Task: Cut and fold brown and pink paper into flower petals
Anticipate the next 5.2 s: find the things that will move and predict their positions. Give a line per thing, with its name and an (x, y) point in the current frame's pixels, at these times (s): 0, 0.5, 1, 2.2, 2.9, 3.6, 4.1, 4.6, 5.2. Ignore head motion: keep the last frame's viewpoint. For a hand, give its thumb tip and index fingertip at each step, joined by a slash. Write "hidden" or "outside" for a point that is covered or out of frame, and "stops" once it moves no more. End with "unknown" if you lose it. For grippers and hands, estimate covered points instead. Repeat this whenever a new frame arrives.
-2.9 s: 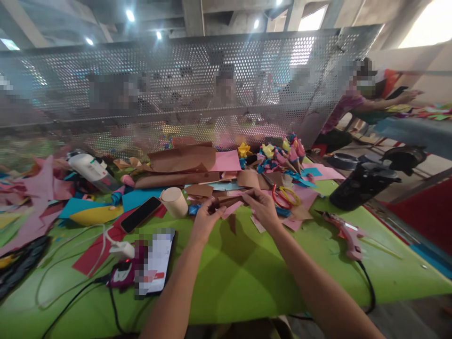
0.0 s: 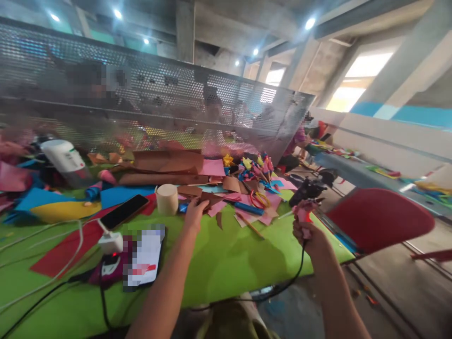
pink hot glue gun: (304, 216) (261, 198) (237, 197) (236, 200) stops
left hand: (211, 200)/(207, 200) (208, 200)/(206, 202) (208, 203)/(207, 206) (211, 205)/(211, 209) (209, 205)/(210, 208) (207, 203)/(207, 206) (206, 202)/(206, 206) (203, 201)/(204, 203) (202, 199)/(203, 203)
right hand: (296, 223)/(297, 222) (257, 205)/(254, 202) (232, 204)/(232, 209) (232, 207)/(237, 215) stops

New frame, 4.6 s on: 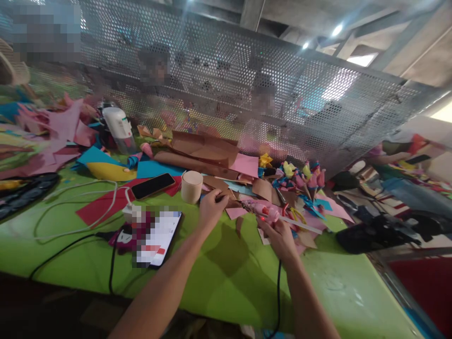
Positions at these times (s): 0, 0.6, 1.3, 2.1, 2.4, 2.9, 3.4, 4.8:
brown paper piece: (229, 200) (228, 198) (224, 196) (225, 196) (221, 197) (224, 196) (236, 201) (248, 214)
pink hot glue gun: (264, 210) (265, 210) (267, 209) (266, 210) (270, 211) (342, 228) (362, 265) (359, 270)
left hand: (226, 197)/(227, 200) (226, 195)/(226, 199) (223, 191)/(222, 196) (224, 192)/(224, 195) (220, 189)/(218, 195) (227, 188)/(224, 189) (239, 198)/(235, 199) (248, 207)/(245, 205)
right hand: (257, 218)/(263, 228) (258, 218)/(264, 229) (258, 218)/(265, 230) (259, 218)/(263, 228) (261, 217)/(264, 227) (328, 228)/(324, 232) (346, 255)/(351, 273) (253, 224)/(249, 216)

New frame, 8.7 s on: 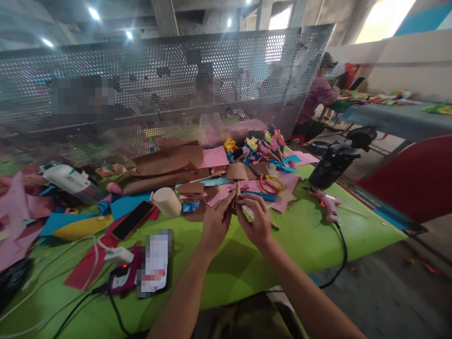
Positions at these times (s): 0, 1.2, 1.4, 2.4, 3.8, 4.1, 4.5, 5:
brown paper piece: (234, 200) (232, 201) (232, 201) (232, 204) (227, 209) stops
left hand: (230, 208)/(237, 190) (229, 209)/(234, 194) (229, 209)/(232, 196) (229, 210)/(233, 205) (226, 210)/(221, 205) stops

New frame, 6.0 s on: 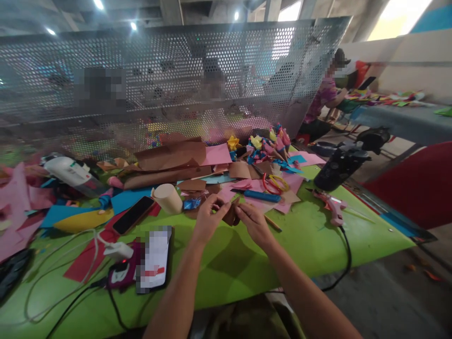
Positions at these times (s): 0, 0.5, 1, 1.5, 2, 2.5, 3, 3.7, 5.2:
brown paper piece: (232, 213) (228, 218) (229, 219) (227, 221) (225, 222) (225, 223) (225, 223) (224, 223) (229, 217)
right hand: (234, 208)/(234, 220) (231, 213)/(236, 225) (232, 213)/(238, 224) (232, 214)/(236, 224) (230, 216)/(234, 226) (229, 217)/(231, 227) (229, 218)/(230, 226) (229, 219)/(227, 225) (233, 212)/(240, 222)

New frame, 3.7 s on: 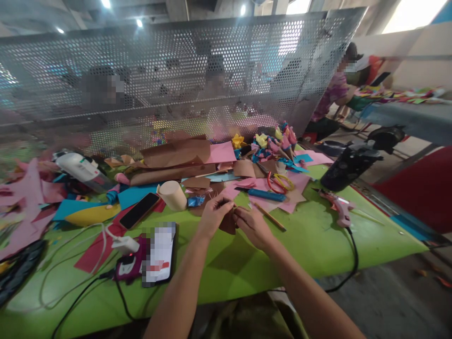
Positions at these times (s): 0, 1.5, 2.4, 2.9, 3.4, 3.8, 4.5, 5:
brown paper piece: (228, 220) (233, 215) (235, 214) (234, 212) (235, 212) (236, 211) stops
right hand: (233, 216)/(231, 223) (237, 210)/(244, 221) (238, 209)/(243, 219) (238, 210)/(243, 221) (238, 209)/(243, 220) (240, 208)/(244, 218) stops

